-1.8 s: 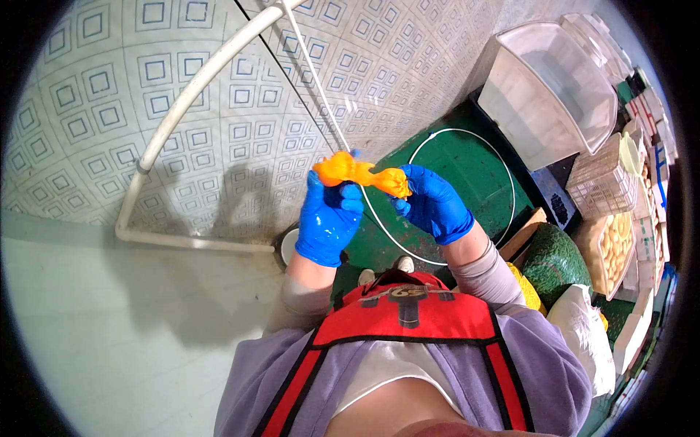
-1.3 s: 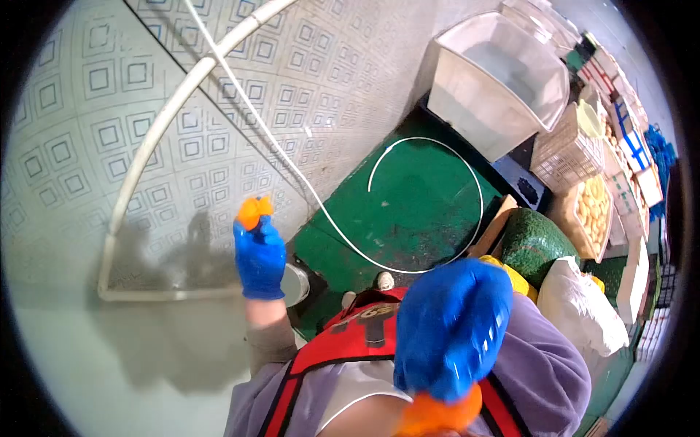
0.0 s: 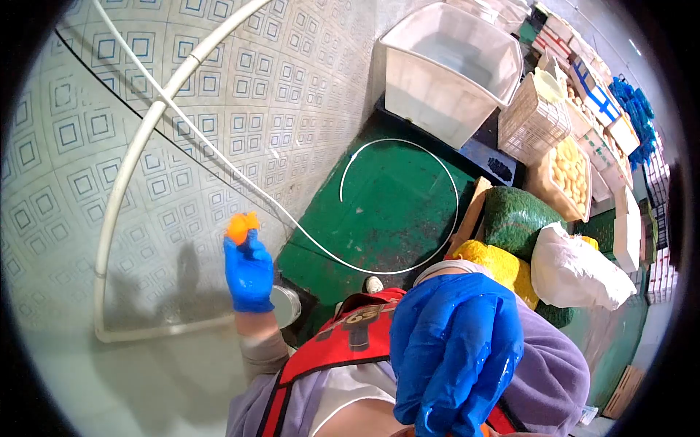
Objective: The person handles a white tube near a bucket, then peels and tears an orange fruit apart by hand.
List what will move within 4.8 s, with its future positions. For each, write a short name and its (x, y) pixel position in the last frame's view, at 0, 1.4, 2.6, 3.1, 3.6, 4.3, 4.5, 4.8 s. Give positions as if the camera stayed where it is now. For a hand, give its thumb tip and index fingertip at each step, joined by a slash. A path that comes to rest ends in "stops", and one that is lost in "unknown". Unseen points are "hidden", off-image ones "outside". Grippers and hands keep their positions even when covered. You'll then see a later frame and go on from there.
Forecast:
large orange fruit piece: (241, 226) (272, 234) (309, 425) (338, 427) (370, 329) (314, 174) (307, 172) (303, 178)
small orange fruit piece: (481, 432) (341, 222) (409, 252) (414, 258) (416, 259) (419, 260) (419, 261) (412, 254)
left hand: (228, 241)/(242, 222) (264, 247)/(265, 208) (257, 430)/(308, 405) outside/(371, 413) (304, 353)/(366, 237) (285, 185)/(301, 162) (279, 185)/(298, 164) (277, 189)/(289, 165)
right hand: (480, 418)/(471, 424) (357, 220)/(345, 219) (410, 255)/(409, 255) (414, 257)/(413, 259) (423, 265)/(422, 266) (420, 264)/(419, 262) (421, 263)/(421, 262) (417, 254)/(414, 253)

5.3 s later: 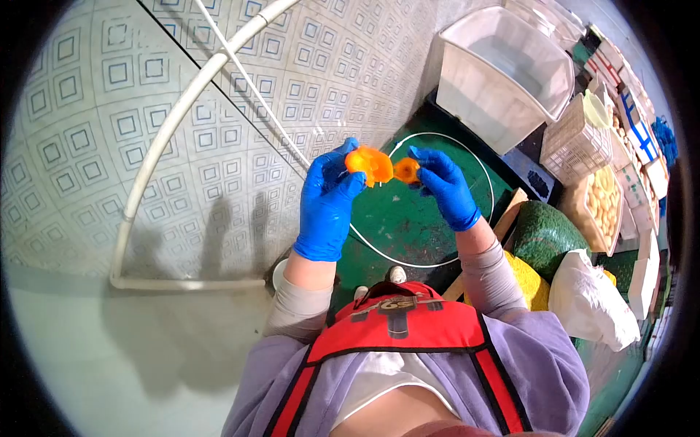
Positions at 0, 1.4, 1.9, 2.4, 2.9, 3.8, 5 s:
large orange fruit piece: (370, 165) (364, 178) (439, 282) (481, 372) (503, 374) (521, 335) (563, 330)
small orange fruit piece: (406, 170) (392, 195) (413, 200) (445, 262) (440, 265) hidden (521, 273)
left hand: (356, 174)/(347, 150) (336, 172)/(354, 158) (376, 274)/(418, 214) (423, 387)/(487, 334) (443, 401)/(502, 347) (489, 367)/(521, 312) (559, 342)/(562, 306)
right hand: (424, 173)/(415, 158) (398, 179)/(383, 181) (425, 196)/(413, 195) (448, 252)/(445, 254) (442, 259)/(441, 262) (444, 263)/(442, 266) (525, 288)/(512, 273)

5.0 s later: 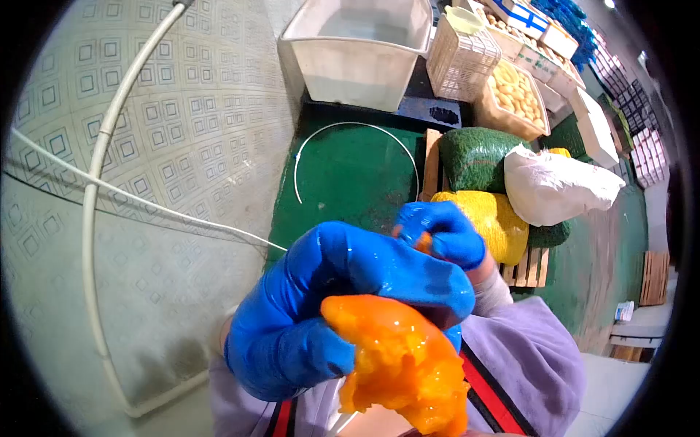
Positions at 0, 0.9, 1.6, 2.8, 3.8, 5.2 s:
large orange fruit piece: (400, 361) (318, 170) (290, 193) (260, 193) (285, 436) hidden
small orange fruit piece: (418, 240) (359, 187) (328, 204) (309, 229) (336, 221) (333, 227)
left hand: (383, 388)/(397, 320) (289, 169)/(296, 151) (268, 206)/(270, 183) (236, 202)/(238, 180) (241, 417)/(267, 419) (222, 429)/(255, 427)
right hand: (431, 253)/(408, 245) (380, 177)/(350, 161) (341, 193)/(322, 182) (321, 222)/(310, 213) (346, 211)/(337, 207) (343, 217)/(333, 214)

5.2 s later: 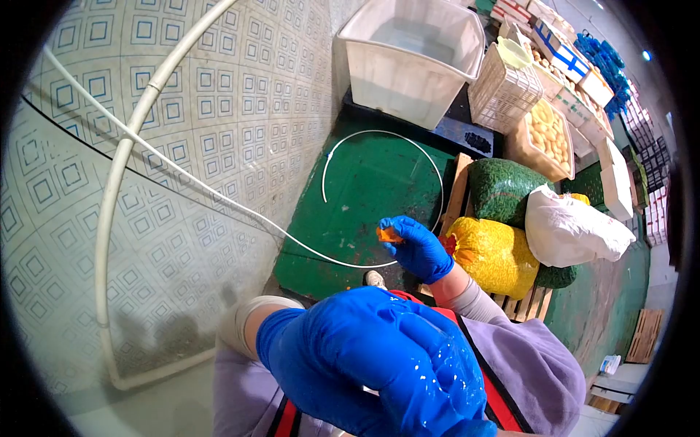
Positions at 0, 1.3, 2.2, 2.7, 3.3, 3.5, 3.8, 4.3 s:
large orange fruit piece: hidden (374, 163) (434, 403) (521, 277) (553, 168) (553, 221) (522, 286) (540, 353)
small orange fruit piece: (388, 235) (390, 239) (381, 234) (393, 215) (432, 198) (449, 212) (453, 253) (466, 317)
left hand: outside/(405, 428) (352, 170)/(360, 145) (358, 380)/(365, 382) (414, 296)/(441, 291) (531, 168)/(534, 172) (526, 210)/(523, 221) (496, 265)/(508, 267) (528, 333)/(541, 337)
right hand: (401, 227)/(391, 223) (402, 232)/(392, 228) (392, 226)/(382, 223) (403, 209)/(394, 206) (442, 195)/(435, 191) (459, 210)/(452, 205) (465, 255)/(460, 248) (475, 322)/(475, 309)

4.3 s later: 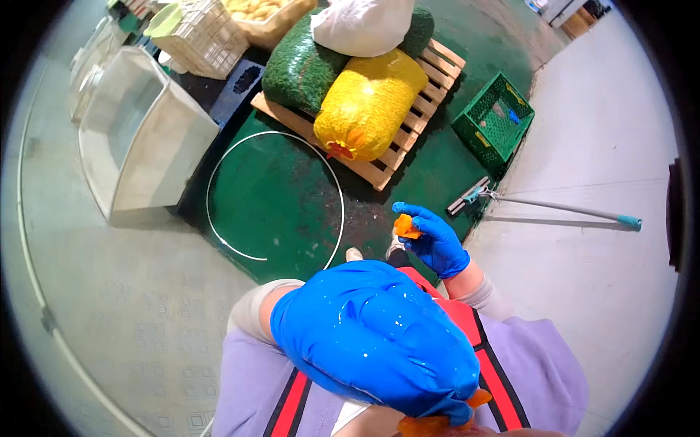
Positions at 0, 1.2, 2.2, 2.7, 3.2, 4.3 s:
small orange fruit piece: (407, 226) (543, 195) (568, 102) (566, 83) hidden hidden
left hand: (401, 399)/(425, 396) (547, 190)/(552, 188) (443, 16)/(445, 10) outside outside outside
right hand: (418, 219)/(403, 206) (551, 193)/(539, 180) (575, 100)/(568, 91) (569, 78)/(564, 73) outside (530, 44)/(527, 46)

